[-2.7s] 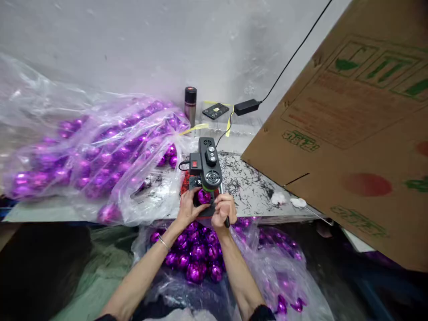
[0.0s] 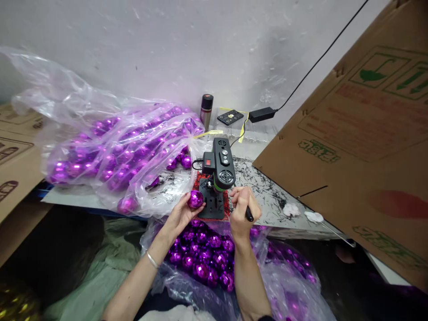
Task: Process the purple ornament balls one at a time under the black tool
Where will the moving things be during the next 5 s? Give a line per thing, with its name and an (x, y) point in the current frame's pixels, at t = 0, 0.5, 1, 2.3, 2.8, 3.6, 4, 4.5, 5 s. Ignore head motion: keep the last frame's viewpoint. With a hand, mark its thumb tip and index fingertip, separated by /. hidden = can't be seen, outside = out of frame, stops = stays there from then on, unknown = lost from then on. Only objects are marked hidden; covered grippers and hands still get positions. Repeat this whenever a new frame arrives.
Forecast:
black press lever handle: (249, 213) (246, 217) (246, 219) (236, 225) (236, 224) (243, 221) (242, 220) (241, 221) (245, 217)
purple ornament ball: (195, 200) (206, 197) (212, 199) (214, 199) (214, 199) hidden hidden hidden hidden
purple ornament ball: hidden hidden hidden hidden hidden hidden hidden (182, 162) (201, 196)
left hand: (191, 191)/(195, 193) (210, 200)/(202, 190) (217, 205)/(209, 191) (218, 205)/(211, 190) (218, 205)/(212, 190) (207, 255)/(203, 231) (187, 171)/(193, 164) (186, 165)/(183, 157) (207, 197)/(203, 190)
right hand: (244, 190)/(232, 205) (242, 195)/(230, 207) (240, 197)/(229, 209) (234, 209)/(223, 212) (235, 209)/(223, 213) (240, 200)/(228, 211) (239, 200)/(227, 211) (240, 200)/(227, 211) (244, 196)/(230, 208)

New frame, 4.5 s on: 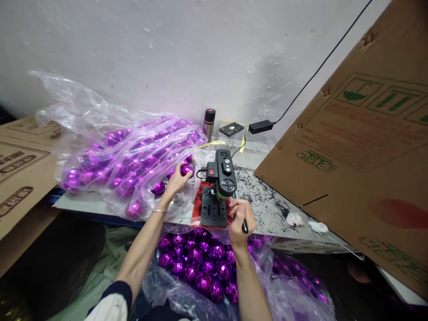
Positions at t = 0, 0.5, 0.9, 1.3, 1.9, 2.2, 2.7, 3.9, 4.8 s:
purple ornament ball: (187, 170) (204, 204) (214, 205) (216, 206) (217, 207) (216, 207) (217, 206) hidden hidden
purple ornament ball: hidden (176, 174) (176, 174) (176, 174) (176, 174) (176, 174) (176, 174) (198, 193) (217, 204)
left hand: (191, 173)/(188, 165) (211, 205)/(206, 198) (217, 213)/(212, 197) (220, 212)/(215, 197) (220, 213)/(215, 199) (220, 213)/(215, 199) (220, 212)/(215, 197) (202, 195)/(197, 187) (219, 210)/(215, 198)
right hand: (243, 206)/(231, 217) (246, 202)/(234, 214) (245, 204)/(233, 214) (243, 205)/(231, 215) (238, 214)/(227, 219) (237, 214)/(227, 219) (241, 210)/(230, 218) (246, 199)/(234, 212) (245, 201)/(233, 212)

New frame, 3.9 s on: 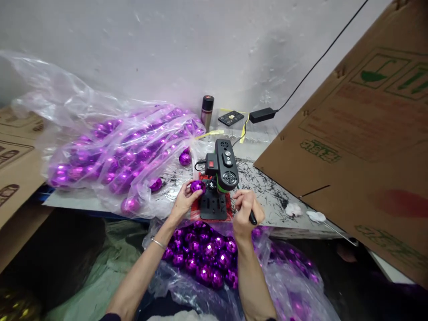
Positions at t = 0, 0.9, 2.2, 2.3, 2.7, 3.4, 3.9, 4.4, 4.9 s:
black press lever handle: (252, 217) (253, 219) (239, 224) (246, 224) (247, 223) (250, 219) stops
purple ornament ball: (197, 187) (216, 198) (217, 199) (216, 200) hidden hidden hidden hidden hidden
purple ornament ball: hidden hidden hidden hidden hidden (189, 191) (213, 200) (215, 198) (209, 193)
left hand: (201, 189)/(196, 181) (219, 204)/(214, 192) (220, 204)/(215, 192) (221, 204)/(215, 191) (188, 207)/(184, 190) (189, 186)/(189, 183) (216, 207)/(213, 191) (217, 206)/(213, 190) (214, 199)/(208, 186)
right hand: (248, 194)/(235, 208) (247, 196)/(234, 208) (240, 209)/(228, 215) (244, 203)/(231, 212) (245, 202)/(231, 212) (246, 197)/(233, 209) stops

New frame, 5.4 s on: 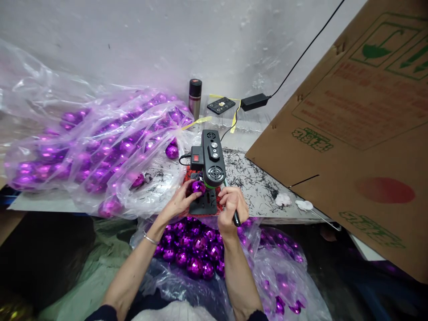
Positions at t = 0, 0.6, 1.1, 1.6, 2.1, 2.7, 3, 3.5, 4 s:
black press lever handle: (236, 218) (235, 218) (228, 222) (226, 222) (229, 221) (233, 220) (232, 220) (240, 210) (238, 214)
purple ornament ball: (198, 187) (204, 194) (206, 195) (206, 194) (206, 193) hidden hidden hidden hidden
purple ornament ball: (172, 151) (172, 151) (172, 151) (172, 151) (172, 151) (172, 151) (173, 147) (194, 192) (203, 190)
left hand: (200, 193)/(197, 181) (207, 199)/(203, 185) (208, 199)/(203, 186) (208, 199)/(203, 185) (210, 200)/(204, 184) (176, 169)/(174, 161) (176, 149)/(172, 149) (195, 196)/(188, 184) (206, 197)/(200, 183)
right hand: (232, 195)/(219, 206) (232, 196)/(219, 207) (225, 204)/(214, 209) (227, 204)/(215, 210) (230, 202)/(216, 209) (231, 197)/(218, 209) (231, 199)/(217, 209) (236, 186)/(223, 202) (235, 191)/(221, 205)

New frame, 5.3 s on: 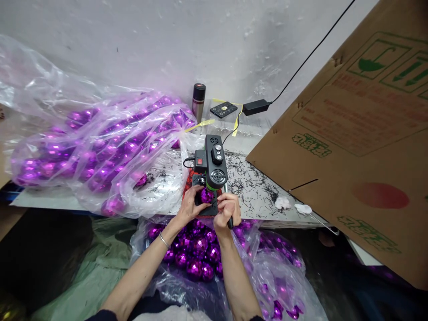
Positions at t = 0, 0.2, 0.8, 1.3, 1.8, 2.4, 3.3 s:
black press lever handle: (230, 221) (230, 222) (228, 221) (240, 216) (234, 221) (237, 218) (240, 216)
purple ornament ball: (208, 195) (208, 196) (208, 195) (203, 206) hidden hidden hidden
purple ornament ball: hidden hidden hidden hidden hidden (163, 180) (195, 195)
left hand: (207, 203)/(203, 188) (207, 202)/(203, 188) (209, 202)/(203, 188) (207, 216)/(203, 199) (144, 179)/(140, 168) (159, 178)/(160, 175) (201, 198)/(194, 188)
right hand: (228, 204)/(216, 209) (228, 205)/(216, 210) (229, 207)/(218, 211) (236, 196)/(223, 207) (232, 199)/(219, 210) (235, 196)/(221, 207) (236, 194)/(224, 206)

